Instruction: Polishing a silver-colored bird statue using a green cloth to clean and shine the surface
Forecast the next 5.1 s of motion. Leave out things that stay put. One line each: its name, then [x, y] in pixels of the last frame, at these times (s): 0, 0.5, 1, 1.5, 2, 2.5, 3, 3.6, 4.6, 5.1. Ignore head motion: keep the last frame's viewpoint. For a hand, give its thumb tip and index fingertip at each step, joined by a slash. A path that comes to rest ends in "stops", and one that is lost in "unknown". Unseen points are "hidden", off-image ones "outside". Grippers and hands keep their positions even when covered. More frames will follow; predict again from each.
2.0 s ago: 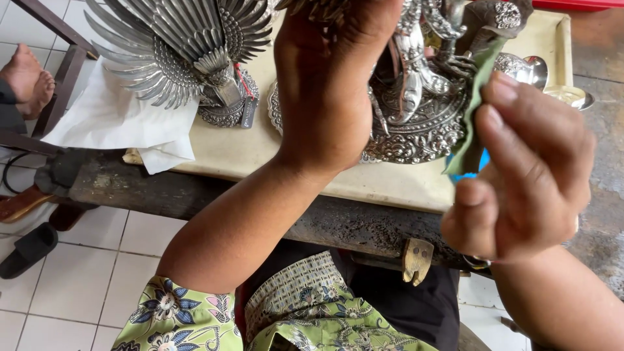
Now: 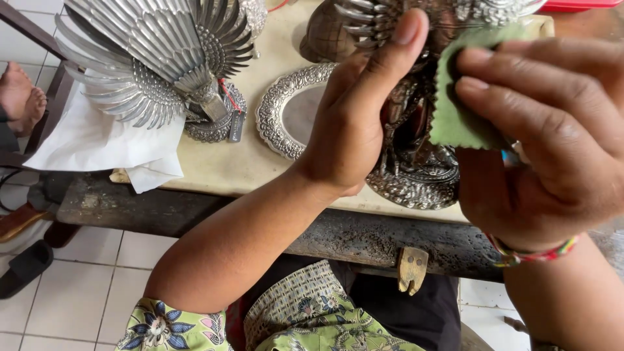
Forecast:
ornate silver bird statue: [444, 59] [466, 66] [469, 71] [489, 88] [480, 83] [492, 91] [486, 85] [485, 77] [489, 64] [494, 69]
green polishing cloth: [468, 93] [465, 126] [465, 133] [455, 144] [463, 143] [453, 169] [447, 159] [443, 153] [443, 145] [446, 155]
left hand: [419, 24]/[450, 42] [439, 41]/[395, 95] [447, 52]/[414, 113] [462, 69]/[463, 112] [449, 64]/[435, 108] [467, 74]/[454, 122] [463, 63]/[467, 87] [458, 62]/[407, 122] [455, 61]/[407, 113] [457, 68]/[406, 119]
right hand: [475, 115]/[470, 87] [487, 91]/[560, 83] [495, 105]/[572, 65] [487, 106]/[552, 88] [488, 112]/[537, 50] [471, 133]/[456, 56] [466, 122]/[448, 49] [456, 112]/[452, 86] [454, 104]/[464, 58] [447, 113]/[449, 59]

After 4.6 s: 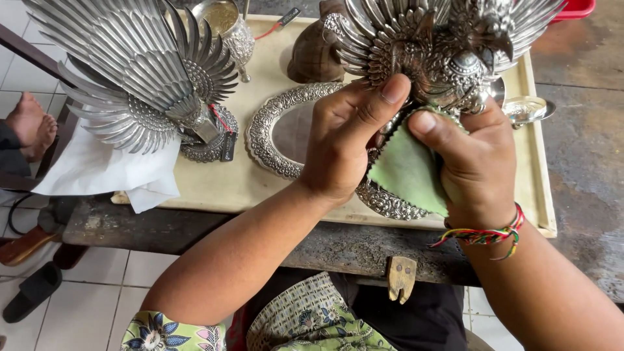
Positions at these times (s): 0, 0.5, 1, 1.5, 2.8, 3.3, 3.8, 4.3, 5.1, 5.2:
ornate silver bird statue: [439, 88] [443, 92] [443, 96] [438, 94] [431, 87] [425, 89] [431, 91] [447, 101] [425, 96] [422, 97]
green polishing cloth: [411, 161] [414, 170] [414, 174] [413, 170] [454, 119] [433, 126] [435, 125] [455, 126] [434, 127] [435, 128]
left hand: [399, 90]/[369, 135] [403, 96]/[370, 140] [402, 94]/[371, 138] [399, 93]/[364, 146] [430, 108]/[421, 95] [374, 87]/[363, 142] [386, 85]/[362, 142] [407, 100]/[374, 154] [388, 92]/[366, 150] [382, 89]/[358, 145]
right hand: [416, 123]/[424, 81] [409, 132]/[411, 83] [408, 134]/[411, 84] [414, 124]/[416, 92] [432, 124]/[431, 105] [414, 127]/[441, 73] [423, 118]/[449, 36] [453, 121]/[516, 19] [417, 131]/[485, 20] [415, 128]/[479, 14]

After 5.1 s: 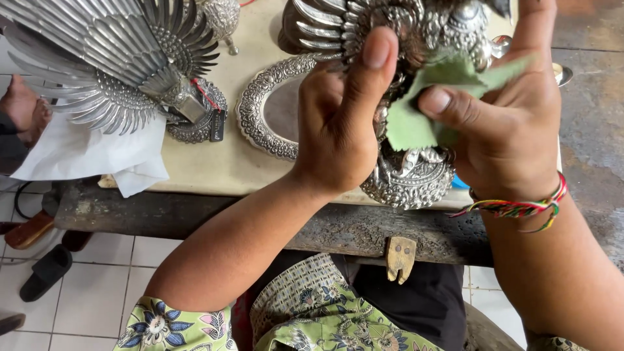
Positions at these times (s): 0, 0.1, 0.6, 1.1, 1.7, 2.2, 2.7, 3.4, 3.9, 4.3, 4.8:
ornate silver bird statue: [429, 60] [426, 61] [438, 65] [439, 69] [489, 63] [491, 63] [483, 62] [465, 67] [443, 71] [456, 71] [445, 69]
green polishing cloth: [439, 98] [440, 98] [439, 118] [430, 111] [494, 85] [489, 91] [480, 90] [444, 93] [491, 86] [466, 97] [465, 93]
left hand: [385, 52]/[363, 125] [379, 49]/[353, 119] [400, 57]/[389, 113] [389, 48]/[372, 115] [445, 110]/[468, 79] [444, 116]/[466, 68] [442, 114]/[449, 59] [420, 111]/[430, 75] [456, 108]/[439, 66] [421, 99]/[420, 64] [450, 92]/[446, 52]
right hand: [420, 102]/outside [417, 99]/outside [404, 121]/[460, 8] [396, 118]/[459, 32] [495, 82]/[492, 11] [542, 64]/[515, 5] [515, 59]/[488, 16] [448, 97]/[500, 26] [558, 81]/outside [491, 104]/outside [438, 101]/[508, 12]

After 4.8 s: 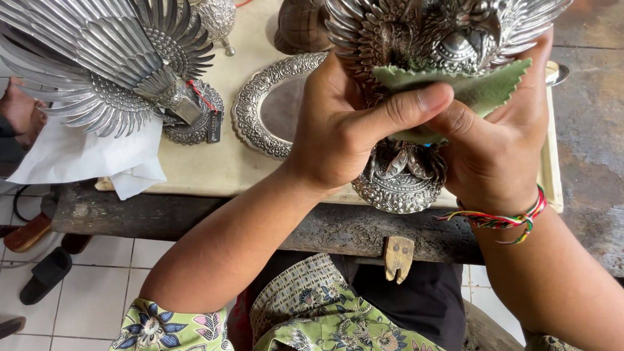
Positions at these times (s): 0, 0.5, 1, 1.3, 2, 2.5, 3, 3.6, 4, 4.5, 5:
ornate silver bird statue: [439, 68] [437, 68] [429, 70] [429, 70] [459, 70] [471, 72] [469, 73] [435, 80] [436, 78] [426, 64] [431, 26]
green polishing cloth: [458, 93] [435, 106] [405, 104] [402, 77] [411, 42] [418, 42] [414, 44] [402, 56] [419, 53] [400, 34] [371, 56]
left hand: [442, 92]/[439, 52] [432, 88]/[425, 53] [381, 54]/[394, 58] [363, 44]/[390, 37] [388, 67]/[395, 87] [398, 74]/[393, 106] [400, 76]/[402, 117] [383, 42]/[364, 110] [386, 34]/[392, 12] [356, 24]/outside [348, 29]/[352, 12]
right hand: [432, 100]/[501, 10] [445, 111]/[512, 12] [441, 119]/[524, 16] [443, 113]/[521, 6] [526, 56]/outside [542, 54]/outside [546, 53]/outside [500, 76]/outside [479, 84]/[490, 14] [494, 70]/outside [441, 88]/[442, 82]

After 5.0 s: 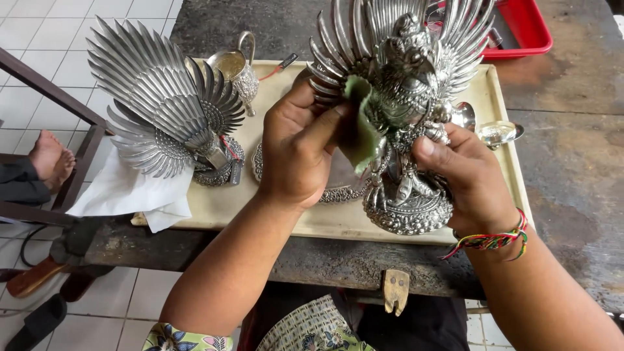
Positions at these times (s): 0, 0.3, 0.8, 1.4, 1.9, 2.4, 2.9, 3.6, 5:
ornate silver bird statue: [405, 105] [401, 109] [400, 112] [390, 122] [396, 117] [404, 116] [399, 114] [394, 116] [399, 63]
green polishing cloth: [363, 125] [359, 113] [357, 114] [350, 114] [359, 114] [363, 119] [360, 118] [359, 116] [343, 85]
left hand: [346, 108]/[349, 98] [335, 101]/[338, 90] [336, 98]/[340, 84] [333, 95]/[338, 90] [337, 95]/[342, 84] [342, 98]/[346, 80] [341, 97]/[348, 84] [340, 95]/[348, 78] [310, 67]/[308, 65]
right hand: [418, 146]/[419, 142] [407, 160]/[388, 140] [402, 166]/[387, 142] [396, 170]/[382, 142] [398, 166]/[387, 143] [404, 166]/[389, 143] [404, 162]/[390, 141] [396, 164]/[381, 144] [416, 95]/[401, 30]

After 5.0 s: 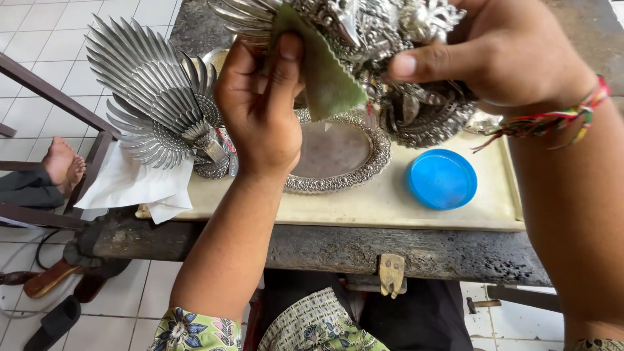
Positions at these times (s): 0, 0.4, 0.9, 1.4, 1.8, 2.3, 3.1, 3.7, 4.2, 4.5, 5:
ornate silver bird statue: [375, 44] [335, 93] [347, 101] [359, 96] [367, 85] [374, 85] [373, 95] [382, 89] [368, 100] [387, 94] [368, 100]
green polishing cloth: [324, 68] [302, 84] [317, 85] [327, 79] [327, 86] [334, 91] [333, 92] [334, 100] [334, 92] [339, 111] [338, 92]
left hand: [290, 51]/[290, 50] [285, 58]/[281, 57] [308, 61]/[313, 58] [313, 64]/[314, 68] [317, 69]/[320, 70] [321, 69]/[325, 67] [320, 72]/[326, 68] [329, 80]/[333, 75] [319, 73]/[325, 71] [337, 90]/[339, 61] [325, 72]/[327, 64]
right hand: [394, 75]/[377, 14] [335, 130]/[330, 128] [347, 133]/[333, 130] [361, 126]/[353, 115] [368, 124]/[360, 112] [372, 126]/[366, 121] [375, 135]/[370, 127] [384, 125]/[381, 122] [372, 139]/[362, 122] [393, 122]/[391, 125] [370, 141]/[360, 119]

